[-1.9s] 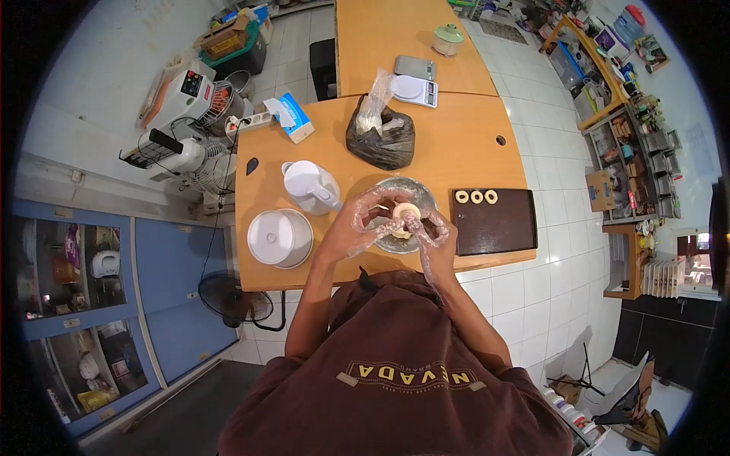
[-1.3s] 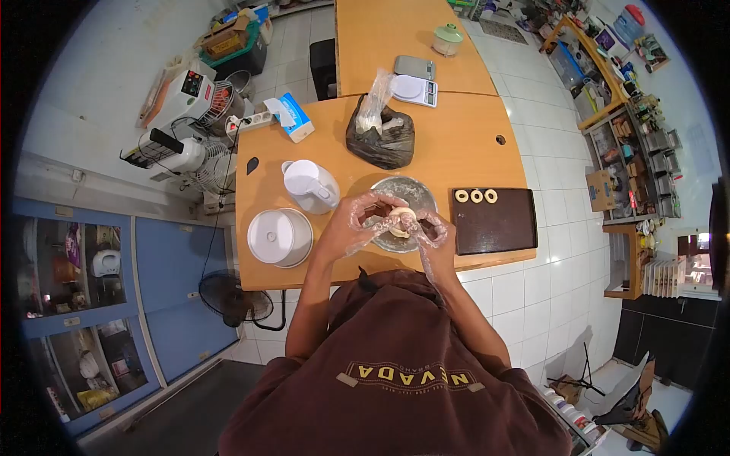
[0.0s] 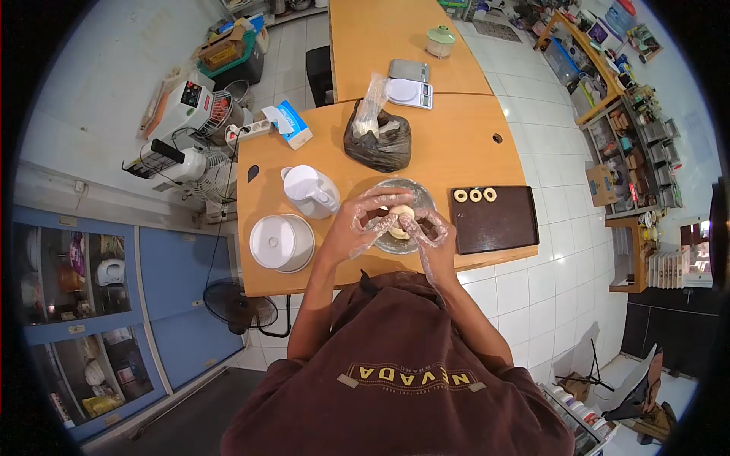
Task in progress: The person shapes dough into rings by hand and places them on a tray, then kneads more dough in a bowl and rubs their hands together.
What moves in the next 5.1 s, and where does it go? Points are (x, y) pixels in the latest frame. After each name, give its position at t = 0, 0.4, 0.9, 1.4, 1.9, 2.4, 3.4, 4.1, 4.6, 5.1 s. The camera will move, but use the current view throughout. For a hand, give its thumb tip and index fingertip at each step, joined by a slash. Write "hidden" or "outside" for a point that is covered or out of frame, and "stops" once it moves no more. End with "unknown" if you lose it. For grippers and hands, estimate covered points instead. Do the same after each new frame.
small round piece of dough: (401, 215) (403, 218) (404, 215) (403, 214) (406, 214) (406, 216) (402, 217) (398, 204) (424, 190) (417, 193)
left hand: (398, 224)/(406, 198) (399, 225)/(401, 201) (396, 221)/(398, 199) (397, 223)/(400, 203) (399, 224)/(401, 204) (401, 228)/(401, 205) (400, 220)/(401, 205) (393, 216)/(391, 194) (419, 200)/(414, 179) (411, 203)/(405, 187)
right hand: (404, 221)/(405, 213) (405, 223)/(406, 215) (405, 222)/(406, 216) (404, 223)/(405, 214) (407, 222)/(409, 215) (408, 224)/(412, 214) (404, 223)/(406, 215) (400, 212)/(401, 204) (425, 194)/(423, 187) (419, 200)/(418, 190)

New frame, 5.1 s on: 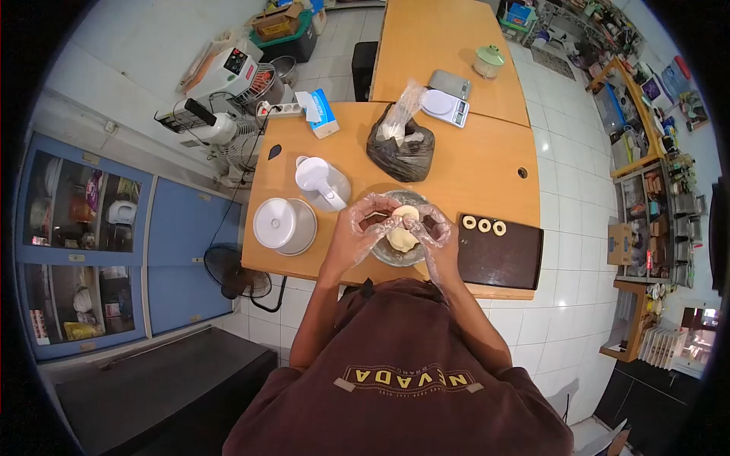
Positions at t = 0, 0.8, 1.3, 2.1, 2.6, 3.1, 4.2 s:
small round piece of dough: (406, 214) (428, 204) (430, 206) (435, 215) stops
left hand: (397, 223)/(395, 205) (420, 213)/(422, 193) (423, 213)/(423, 195) (426, 224)/(427, 203) (425, 222)/(427, 202) (430, 227)/(433, 203) (429, 228)/(431, 206)
right hand: (407, 222)/(409, 211) (427, 211)/(430, 201) (429, 215)/(431, 204) (434, 221)/(435, 216) stops

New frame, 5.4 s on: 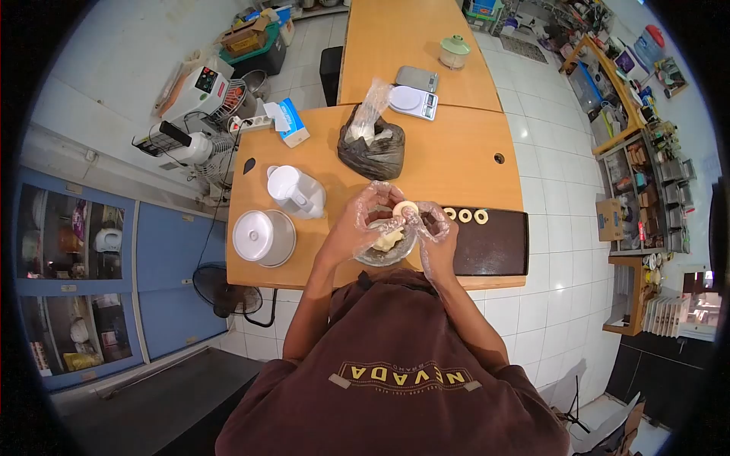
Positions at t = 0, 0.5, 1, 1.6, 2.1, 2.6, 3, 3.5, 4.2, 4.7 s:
small round piece of dough: (405, 211) (398, 212) (401, 213) (403, 216) (423, 215) (436, 222) (440, 226) (443, 227) (458, 224) (464, 225)
left hand: (400, 222)/(396, 196) (393, 216)/(389, 190) (395, 215)/(396, 202) (401, 216)/(404, 203) (415, 220)/(414, 202) (430, 227)/(428, 210) (442, 232)/(439, 211) (439, 230)/(439, 210) (459, 231)/(458, 203) (462, 230)/(459, 209)
right hand: (405, 215)/(408, 208) (397, 219)/(398, 213) (399, 221)/(400, 213) (401, 226)/(402, 216) (420, 224)/(419, 216) (435, 229)/(433, 224) (438, 233)/(438, 227) (439, 235)/(440, 229) (454, 232)/(453, 225) (458, 233)/(458, 226)

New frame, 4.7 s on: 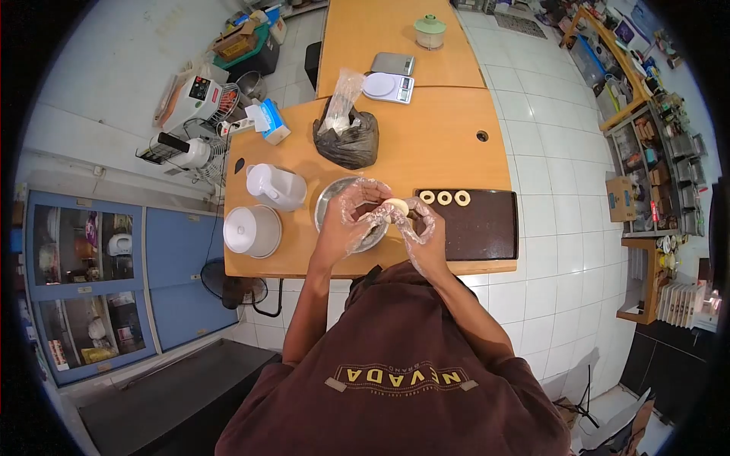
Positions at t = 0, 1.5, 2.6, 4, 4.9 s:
small round piece of dough: (396, 207) (403, 214) (407, 215) (409, 216) (413, 214)
left hand: (389, 213)/(386, 191) (397, 216)/(394, 191) (401, 220)/(395, 192) (403, 223)/(399, 190) (408, 225)/(403, 193)
right hand: (393, 216)/(392, 208) (406, 222)/(405, 217) (410, 222)/(410, 221) (411, 219)/(412, 216) (417, 221)/(416, 219)

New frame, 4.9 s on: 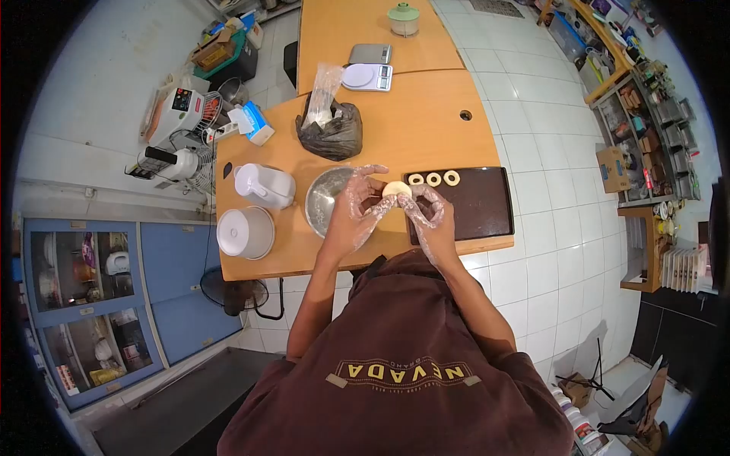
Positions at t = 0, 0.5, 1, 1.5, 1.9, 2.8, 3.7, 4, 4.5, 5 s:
left hand: (393, 202)/(384, 171) (391, 198)/(380, 169) (392, 199)/(385, 173) (395, 195)/(386, 164) (396, 197)/(390, 166) (394, 187)/(384, 160) stops

